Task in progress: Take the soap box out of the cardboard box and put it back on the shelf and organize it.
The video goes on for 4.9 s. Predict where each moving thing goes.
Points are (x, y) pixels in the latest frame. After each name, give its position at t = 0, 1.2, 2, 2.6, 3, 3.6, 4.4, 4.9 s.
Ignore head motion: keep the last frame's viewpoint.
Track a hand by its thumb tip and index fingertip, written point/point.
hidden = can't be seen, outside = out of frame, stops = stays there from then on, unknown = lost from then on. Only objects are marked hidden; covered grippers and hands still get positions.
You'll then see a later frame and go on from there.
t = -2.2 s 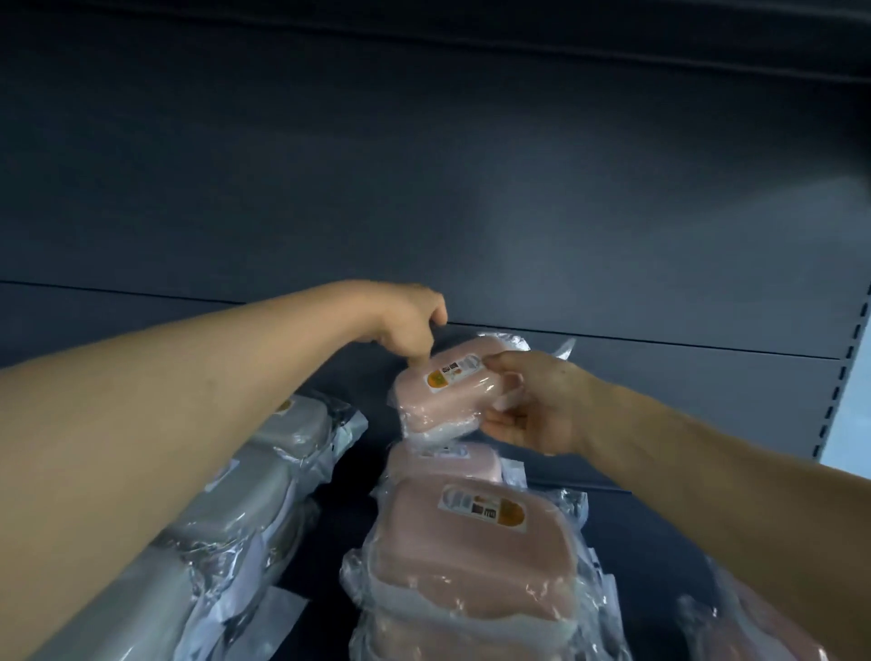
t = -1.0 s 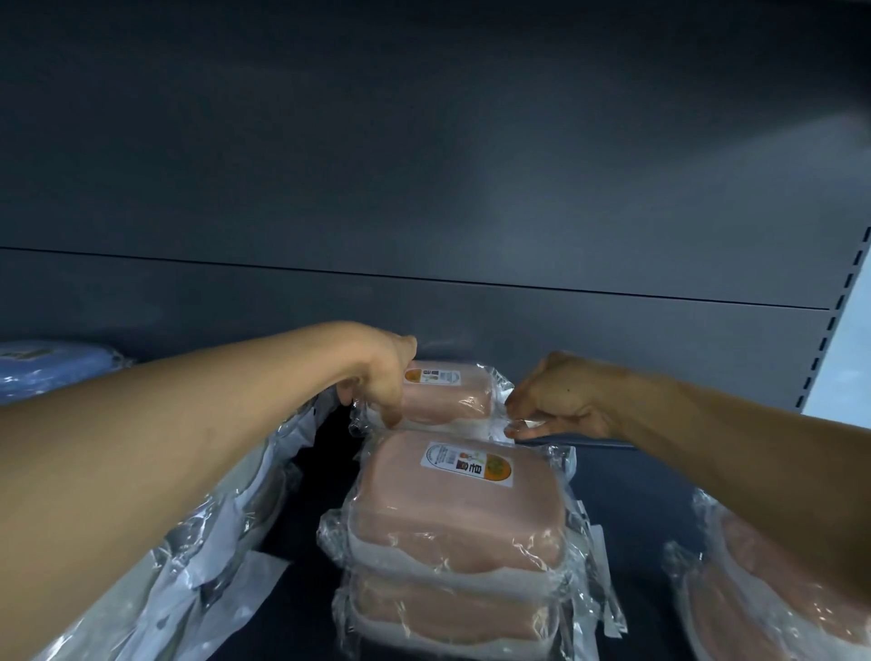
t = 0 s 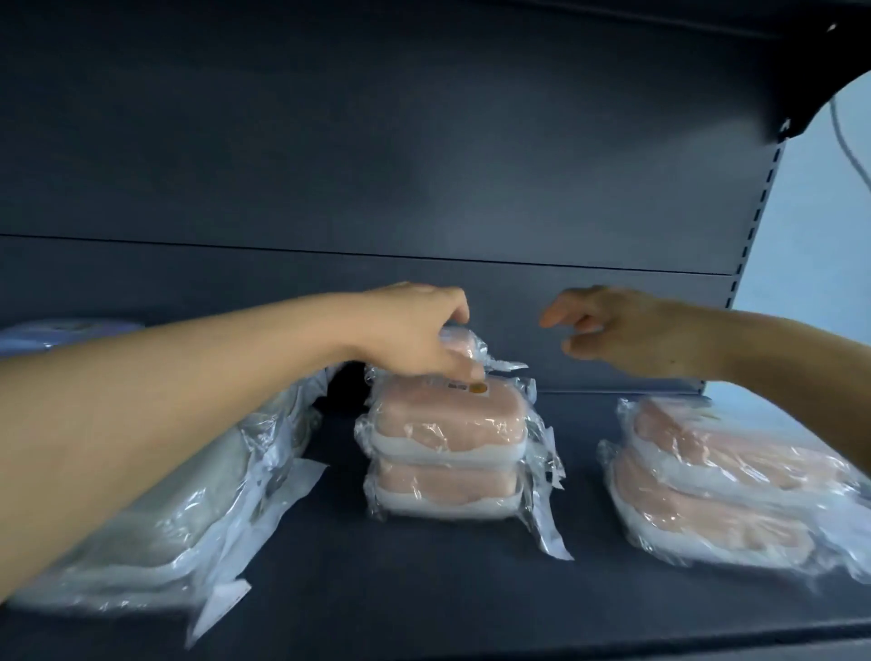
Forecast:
stack of two large pink soap boxes: (728, 484) (545, 527) (428, 476) (432, 473) (454, 453) stops
stack of two large gray soap boxes: (157, 525) (157, 525) (157, 525) (157, 525) (157, 525) (160, 481) (171, 509) (150, 532)
medium gray soap box: (227, 387) (227, 387) (227, 387) (227, 387) (227, 387) (217, 387) (203, 386) (188, 378)
left hand: (487, 373)/(471, 312) (413, 438)/(414, 331) (384, 513)/(406, 399) (356, 474)/(376, 332) (160, 481)/(226, 330) (41, 567)/(148, 387) (87, 585)/(175, 412) (96, 549)/(132, 412)
right hand: (558, 345)/(531, 326) (601, 596)/(547, 426) (455, 533)/(452, 394) (502, 376)/(465, 360) (412, 371)/(365, 345) (325, 415)/(259, 376) (269, 386)/(235, 372) (186, 418)/(195, 360)

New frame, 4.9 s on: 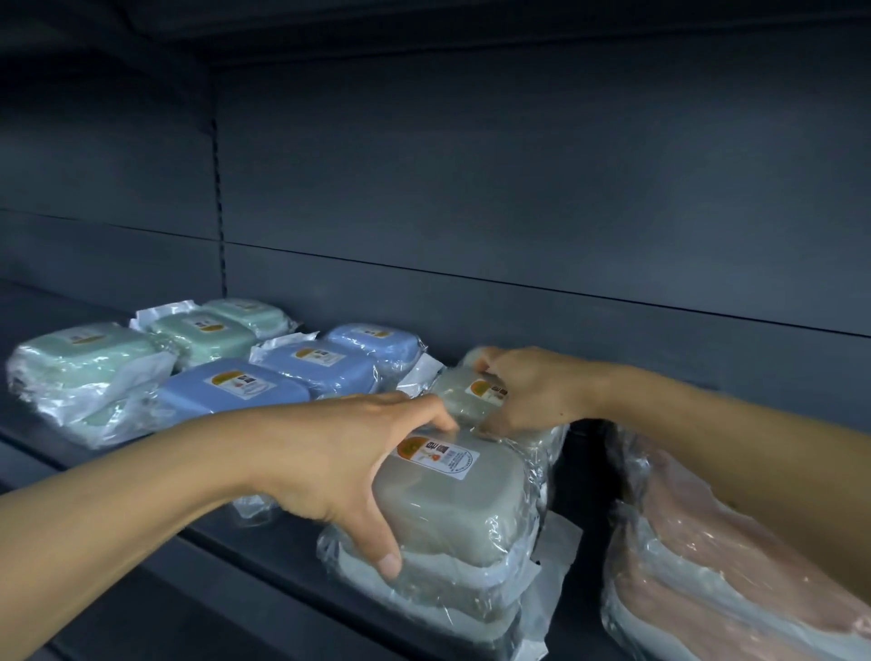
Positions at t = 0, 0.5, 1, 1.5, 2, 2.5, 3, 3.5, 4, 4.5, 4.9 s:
stack of two large gray soap boxes: (442, 525) (420, 510) stops
medium gray soap box: (483, 399) (531, 341) (522, 379) (548, 362) (573, 328) (560, 347) (550, 382) (544, 390) (489, 389) (477, 434) (489, 433)
medium gray soap box: hidden (492, 433) (481, 430) (493, 436) (485, 367) (420, 300) (412, 312) (414, 306) (393, 289) (390, 303) (446, 347)
left hand: (423, 529)/(466, 425) (432, 436)/(444, 372) (436, 402)/(418, 391) (421, 411)/(423, 410) (443, 274)/(451, 269) (389, 189)/(401, 195) (382, 204)/(390, 209) (381, 200)/(388, 203) (360, 174)/(368, 175) (371, 194)/(382, 195) (484, 254)/(495, 254)
right hand: (470, 432)/(473, 381) (569, 337)/(505, 278) (562, 372)/(498, 327) (564, 398)/(534, 325) (572, 360)/(558, 247) (519, 327)/(553, 310) (569, 357)/(497, 304) (592, 404)/(533, 337) (525, 425)/(521, 378) (495, 434)/(495, 398) (499, 314)/(507, 292)

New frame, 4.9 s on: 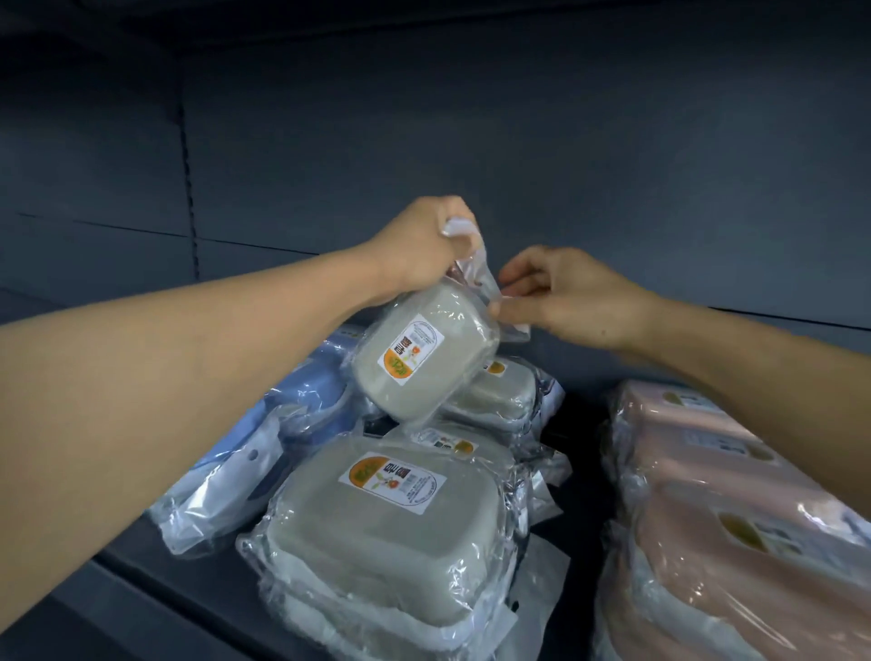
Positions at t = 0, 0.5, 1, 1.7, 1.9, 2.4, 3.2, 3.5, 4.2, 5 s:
medium gray soap box: (422, 350) (431, 378) (438, 417) stops
small gray soap box: (493, 391) (493, 391) (493, 391) (477, 349) (532, 320) (578, 329) (588, 318) (564, 320) (494, 393) (494, 395)
small gray soap box: (454, 416) (454, 416) (454, 416) (454, 416) (454, 416) (484, 380) (466, 348) (421, 285) (411, 282) (525, 265)
left hand: (463, 247)/(474, 246) (493, 389)/(499, 303) (497, 411)/(505, 387) (419, 345)/(431, 325) (440, 370)/(456, 343) (432, 370)/(440, 357) (440, 298)/(453, 300) (403, 211)/(409, 208) (384, 193)/(405, 201) (505, 242)/(486, 170)
right hand: (480, 314)/(490, 289) (522, 396)/(524, 371) (575, 353)/(569, 371) (479, 381)/(487, 349) (522, 340)/(531, 309) (569, 358)/(565, 310) (575, 348)/(577, 297) (548, 337)/(553, 294) (475, 391)/(490, 355) (531, 254)/(537, 245)

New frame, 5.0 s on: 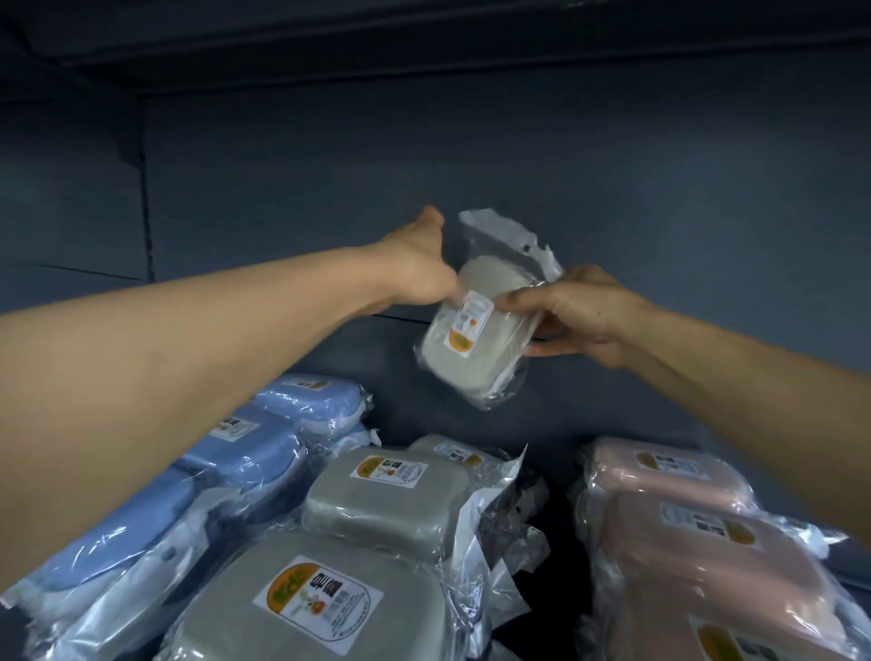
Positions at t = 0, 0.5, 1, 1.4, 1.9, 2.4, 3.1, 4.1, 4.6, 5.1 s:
stack of two large gray soap boxes: (313, 606) (313, 606) (313, 606) (313, 606) (313, 606) outside (344, 656) (346, 644) (384, 584) (376, 603)
medium gray soap box: (388, 497) (388, 497) (388, 497) (388, 497) (388, 497) (397, 485) (412, 488) (414, 481) (430, 460) (433, 467)
small gray soap box: (479, 327) (461, 345) (469, 436) (470, 435) (452, 423) stops
left hand: (466, 294)/(446, 219) (442, 385)/(464, 310) (429, 453)/(491, 408) (436, 446)/(450, 396) (415, 438)/(429, 386) outside/(378, 537) outside/(386, 532) outside/(372, 553) (366, 639)/(407, 502) outside/(402, 480)
right hand: (492, 308)/(500, 297) (541, 305)/(551, 328) (547, 385)/(560, 384) (532, 448)/(528, 441) (512, 416)/(484, 416) (430, 532)/(415, 472) (439, 523)/(436, 466) (453, 490)/(432, 465) (509, 467)/(442, 460) (537, 426)/(482, 426)

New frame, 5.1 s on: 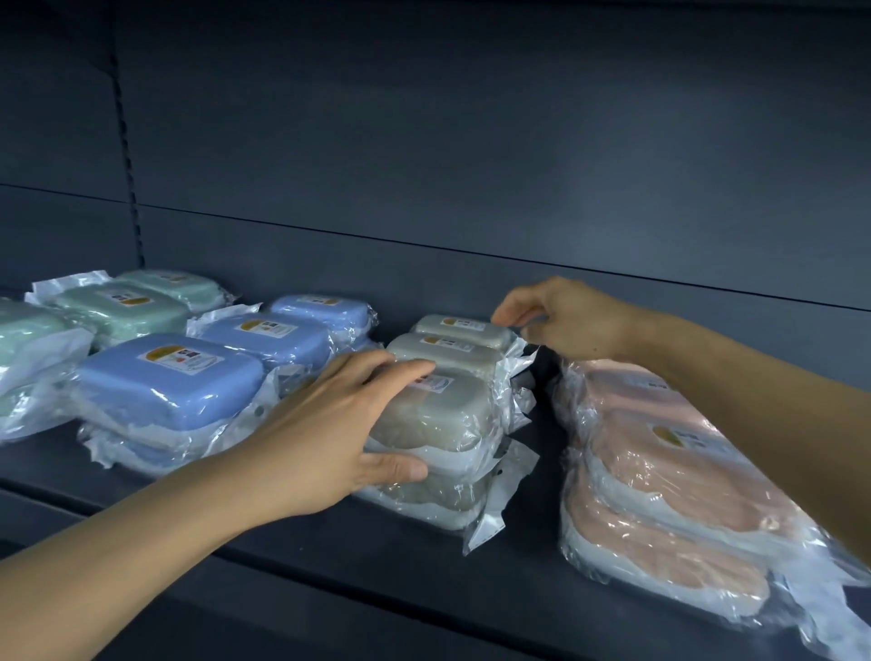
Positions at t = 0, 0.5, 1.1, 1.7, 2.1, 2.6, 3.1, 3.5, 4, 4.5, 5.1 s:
stack of two large gray soap boxes: (429, 439) (423, 438) (413, 450) stops
large blue soap box: (170, 382) (170, 382) (170, 382) (170, 382) (170, 382) (170, 382) (184, 380) (203, 381) (205, 352) (211, 385) (253, 419)
large blue soap box: (150, 447) (150, 447) (150, 447) (150, 447) (150, 447) (150, 447) (150, 447) (150, 447) (94, 451) (11, 467) (103, 471)
left hand: (440, 465)/(448, 350) (429, 459)/(417, 352) (421, 543)/(413, 411) outside outside outside/(30, 354) (64, 463)/(98, 372) (136, 449)/(145, 404) (53, 427)/(72, 429) outside (117, 512)/(123, 467)
right hand: (536, 322)/(491, 324) (587, 373)/(533, 363) (623, 478)/(577, 422) (181, 498)/(174, 411) (58, 514)/(119, 384) (155, 459)/(187, 341) (174, 416)/(195, 333) (182, 438)/(221, 354) (160, 421)/(215, 294) (144, 460)/(219, 329) (168, 509)/(265, 354)

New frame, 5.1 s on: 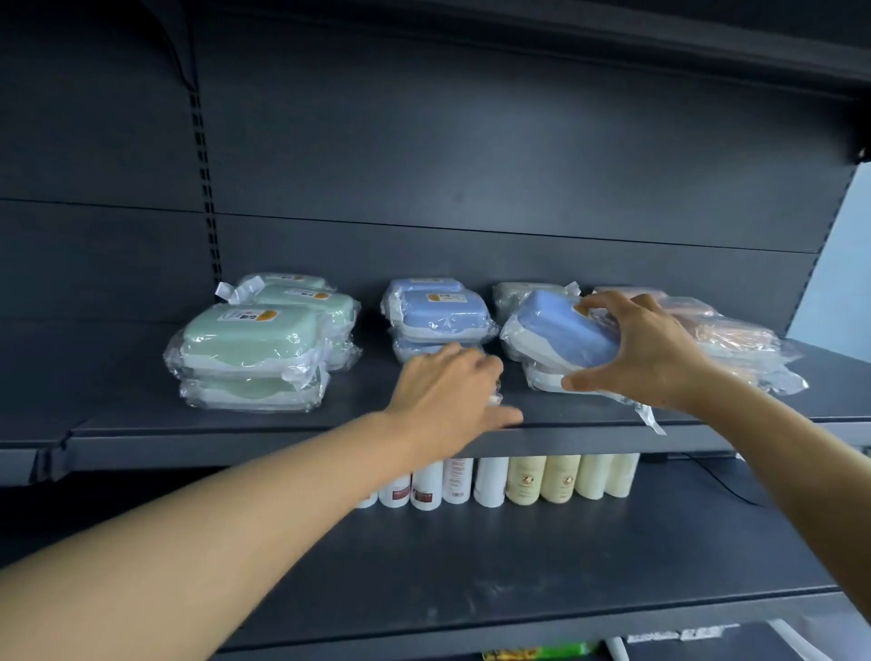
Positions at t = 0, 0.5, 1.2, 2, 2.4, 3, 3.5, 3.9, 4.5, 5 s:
large blue soap box: (561, 334) (582, 342) (482, 325) (443, 336) (453, 341) stops
large blue soap box: (463, 388) (470, 399) (454, 389) (442, 381) stops
medium blue soap box: (442, 313) (442, 313) (442, 313) (442, 313) (442, 313) (444, 294) (400, 247) (414, 264) (446, 277) (438, 305)
left hand: (515, 395)/(484, 380) (439, 436)/(493, 369) (437, 403)/(396, 346) (419, 387)/(390, 321) (381, 294)/(389, 262) (394, 275)/(401, 281) (394, 172)/(405, 168) (421, 182)/(434, 183) (438, 296)/(436, 266) (435, 280)/(423, 280)
right hand: (558, 380)/(570, 295) (577, 389)/(587, 303) (485, 365)/(482, 288) (451, 381)/(439, 299) (477, 279)/(469, 264) (507, 282)/(495, 273) (460, 245)/(478, 210) (419, 242)/(439, 238) (478, 259)/(489, 270) (488, 299)/(472, 302)

